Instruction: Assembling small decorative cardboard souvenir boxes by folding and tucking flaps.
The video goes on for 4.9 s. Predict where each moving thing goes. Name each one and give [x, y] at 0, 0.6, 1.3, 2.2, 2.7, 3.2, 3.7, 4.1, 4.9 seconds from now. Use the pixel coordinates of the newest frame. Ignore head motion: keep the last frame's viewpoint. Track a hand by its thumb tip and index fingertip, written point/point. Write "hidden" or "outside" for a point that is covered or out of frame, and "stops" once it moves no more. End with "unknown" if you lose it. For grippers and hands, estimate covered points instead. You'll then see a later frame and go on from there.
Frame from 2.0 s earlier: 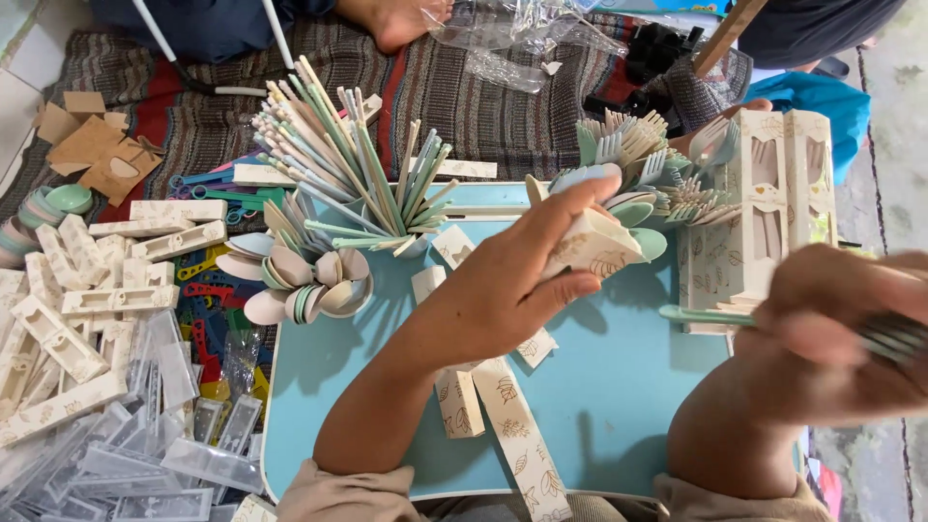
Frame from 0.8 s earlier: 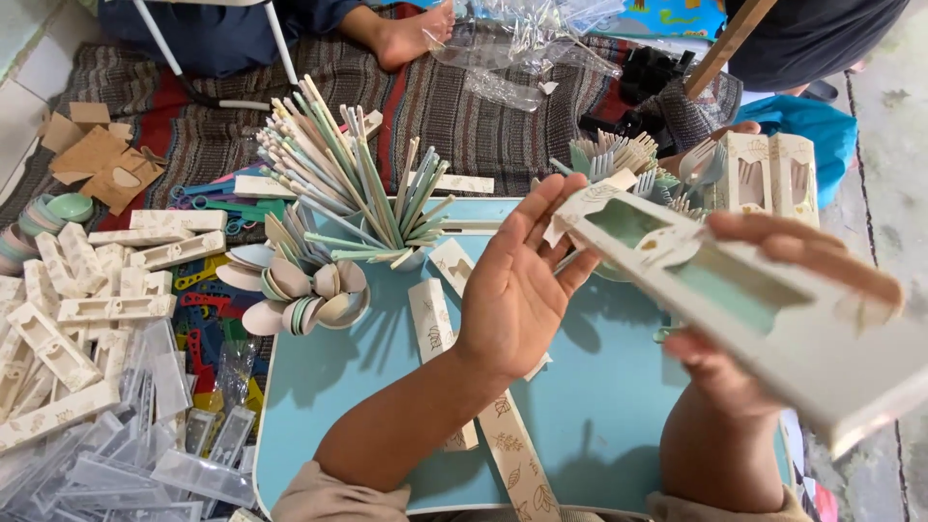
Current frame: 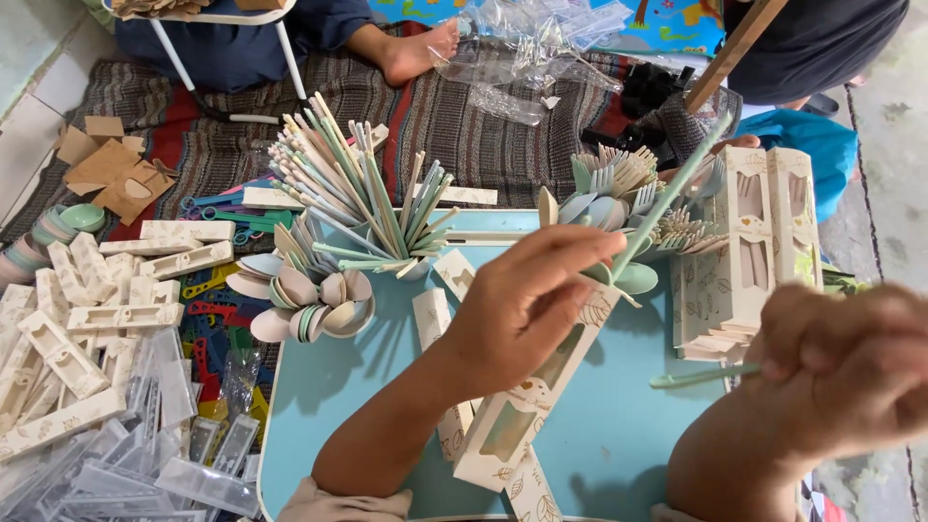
cream leaf-print window box: [534, 384] [531, 408] [522, 405] [557, 412] [645, 320] [652, 309] [649, 301] [667, 324] [668, 324]
green plastic fork: [754, 370] [738, 299] [681, 254] [721, 271] [702, 335] [665, 328] hidden hidden hidden
slim green plastic utensil: [667, 200] [677, 248] [656, 256] [714, 259] [706, 321] hidden hidden hidden hidden
left hand: [583, 287]/[614, 241] [602, 315]/[642, 275] [606, 326]/[636, 264] [633, 350]/[653, 276] [662, 356]/[622, 343] [663, 352]/[666, 296] [666, 341]/[687, 314] [664, 356]/[679, 337] [664, 364]/[662, 356]
right hand: [910, 327]/[832, 372] [856, 272]/[861, 292] [657, 250]/[658, 188] [750, 271]/[813, 213] [763, 342]/[783, 351] [711, 324]/[703, 327] [680, 330]/[671, 321] [685, 351]/[675, 345] [675, 364]/[674, 364]

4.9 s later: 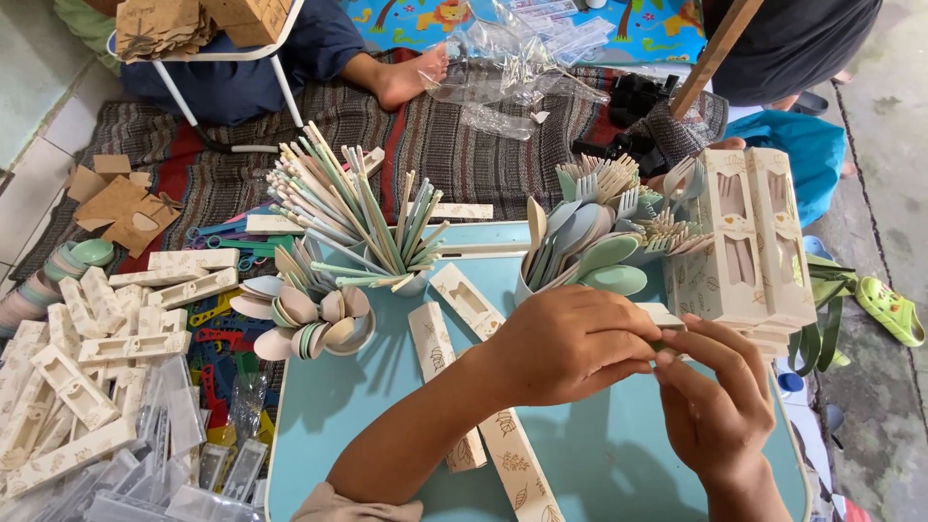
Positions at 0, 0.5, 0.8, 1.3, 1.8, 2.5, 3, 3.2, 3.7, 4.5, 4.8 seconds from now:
cream leaf-print window box: [655, 322] [667, 337] [662, 340] [667, 365] [670, 365] [655, 341] [655, 343] [656, 337] [736, 362] [601, 262] [579, 267]
left hand: [652, 361]/[650, 353] [675, 379]/[637, 371] [679, 391]/[646, 378] [672, 363]/[684, 383] [679, 419]/[655, 393] [656, 349]/[635, 380] [637, 337]/[628, 352] [651, 338]/[644, 355] [688, 384]/[713, 277] [594, 274]/[561, 166] [569, 251]/[532, 153]
right hand: [667, 361]/[665, 361] [672, 376]/[671, 384] [673, 383]/[668, 382] [664, 383]/[671, 372] [663, 379]/[661, 376] [658, 374]/[659, 375] [660, 380]/[655, 376] [658, 368]/[653, 371] [726, 422]/[712, 416] [646, 282]/[688, 198] [631, 254]/[653, 185]

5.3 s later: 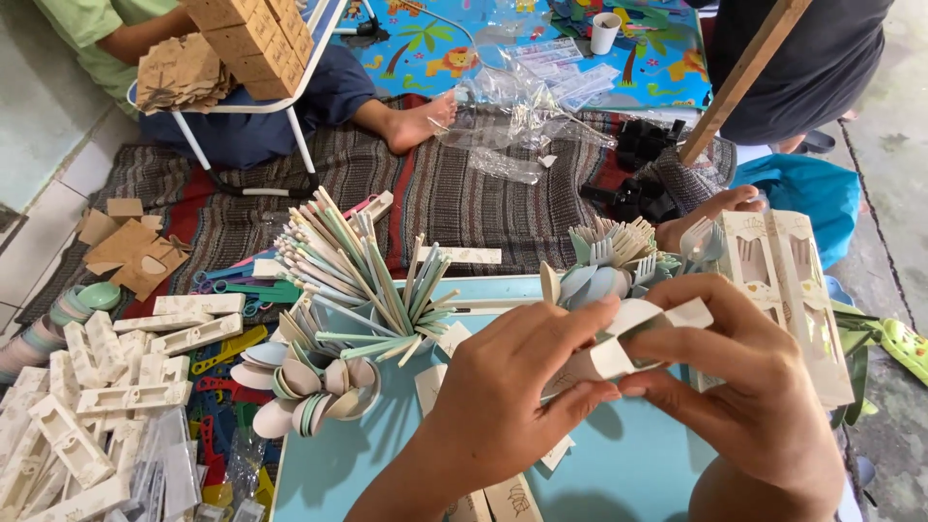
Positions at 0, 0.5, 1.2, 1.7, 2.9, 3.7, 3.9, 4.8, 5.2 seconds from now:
cream leaf-print window box: [616, 348] [642, 350] [746, 265] [682, 340] [675, 343] [640, 397] [645, 406] [650, 402] [643, 403]
left hand: [615, 382]/[610, 304] [624, 411]/[610, 306] [551, 336]/[560, 298] [515, 453]/[546, 440] [657, 410]/[632, 334] [625, 431]/[625, 394] [618, 450]/[621, 389] [617, 411]/[634, 379] [619, 432]/[630, 398]
right hand: [632, 381]/[633, 357] [677, 374]/[667, 376] [892, 249]/[861, 189] [792, 299]/[778, 257] [703, 378]/[764, 315] [661, 433]/[670, 402] [668, 446]/[678, 408] [671, 432]/[685, 402] [673, 434]/[683, 400]

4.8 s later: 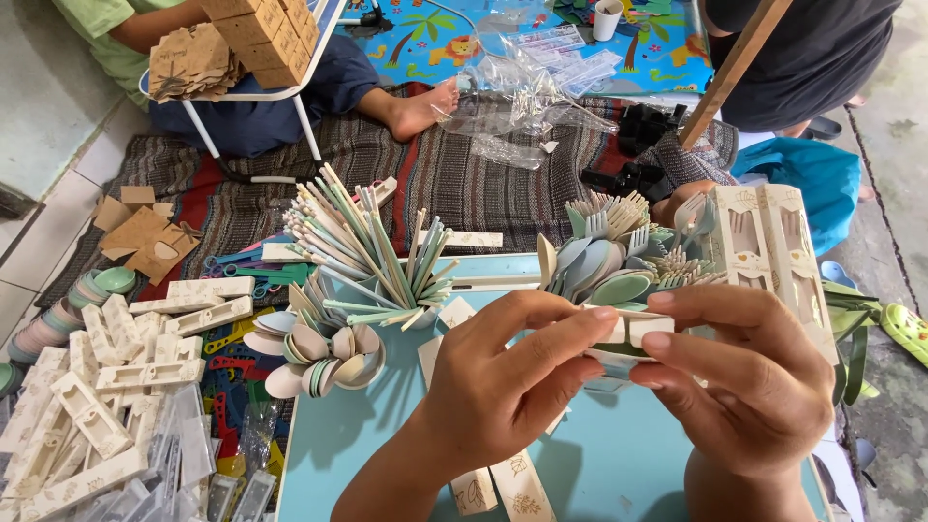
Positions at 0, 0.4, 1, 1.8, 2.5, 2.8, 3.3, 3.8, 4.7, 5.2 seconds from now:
cream leaf-print window box: [624, 345] [617, 346] [597, 394] [590, 376] [593, 383] [586, 389] [578, 383] [576, 375] [590, 381] [580, 376]
left hand: [593, 354]/[606, 320] [594, 370]/[601, 336] [581, 381]/[585, 357] [590, 393]/[584, 351] [577, 368]/[579, 358] [569, 360]/[581, 363] [562, 338]/[578, 343] [570, 335]/[589, 329] [597, 347]/[605, 335] [573, 340]/[592, 331]
right hand: [644, 375]/[657, 347] [647, 377]/[655, 345] [630, 378]/[626, 341] [627, 357]/[625, 343] [620, 375]/[623, 337] [612, 376]/[611, 346] [609, 345]/[599, 330] [605, 327]/[602, 323] [622, 321]/[616, 316] [609, 335]/[607, 326]

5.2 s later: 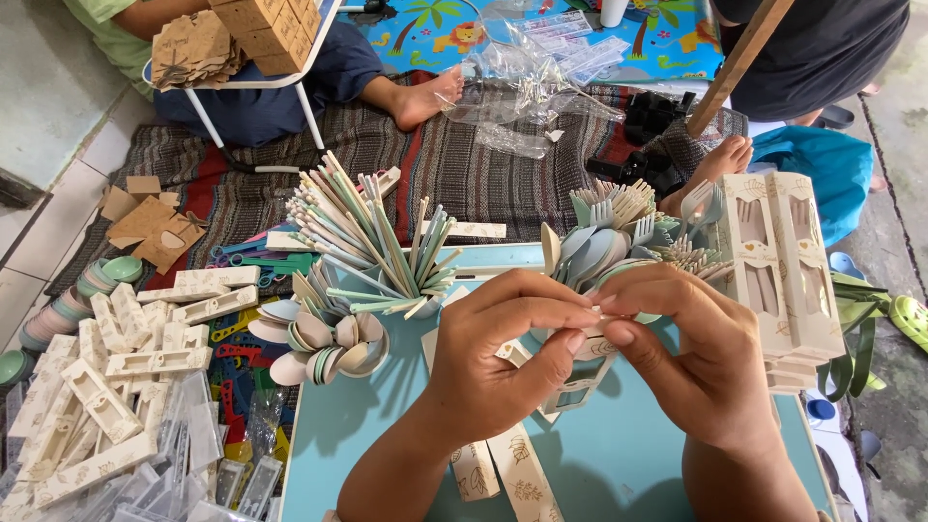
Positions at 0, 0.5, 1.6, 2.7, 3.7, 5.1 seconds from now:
cream leaf-print window box: [583, 365] [594, 373] [617, 380] [610, 384] [665, 397] [525, 297]
left hand: [576, 329]/[595, 320] [585, 340]/[594, 330] [593, 374]/[603, 341] [600, 393]/[601, 363] [632, 412]/[644, 373] [415, 300]/[363, 264]
right hand: [613, 324]/[611, 315] [617, 343]/[614, 325] [633, 369]/[637, 343] [635, 402]/[634, 360] [700, 375]/[691, 351] [606, 344]/[621, 298]

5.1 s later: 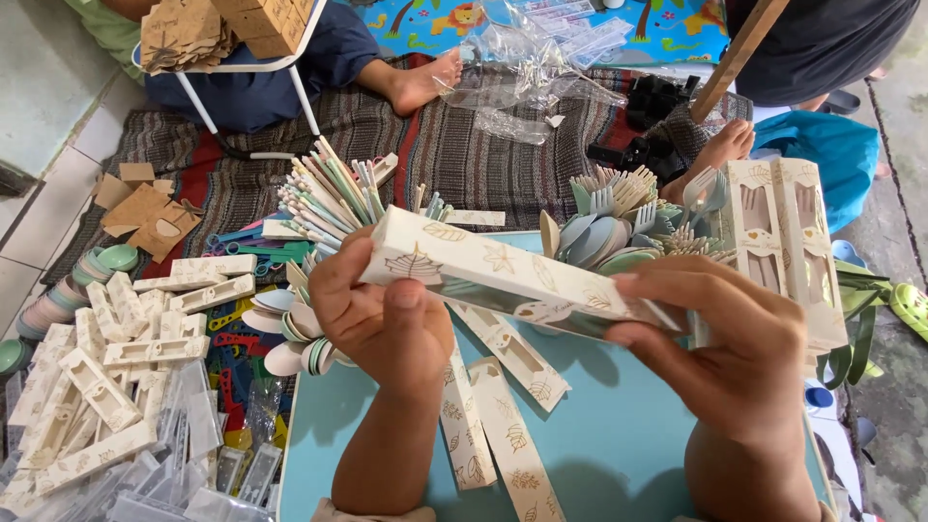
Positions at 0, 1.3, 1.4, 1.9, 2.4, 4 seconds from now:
cream leaf-print window box: [525, 287] outside [923, 216] [834, 307] [742, 426] [458, 377]
green plastic fork: hidden hidden [922, 229] [835, 317] [736, 420] [457, 377]
left hand: [411, 290]/[357, 253] [548, 375]/[554, 287] [533, 380]/[535, 294] [481, 402]/[484, 333] [419, 430]/[444, 378] outside
right hand: [608, 336]/[624, 288] outside outside [846, 262]/[824, 237] [689, 456]/[703, 404] [526, 485]/[511, 441]

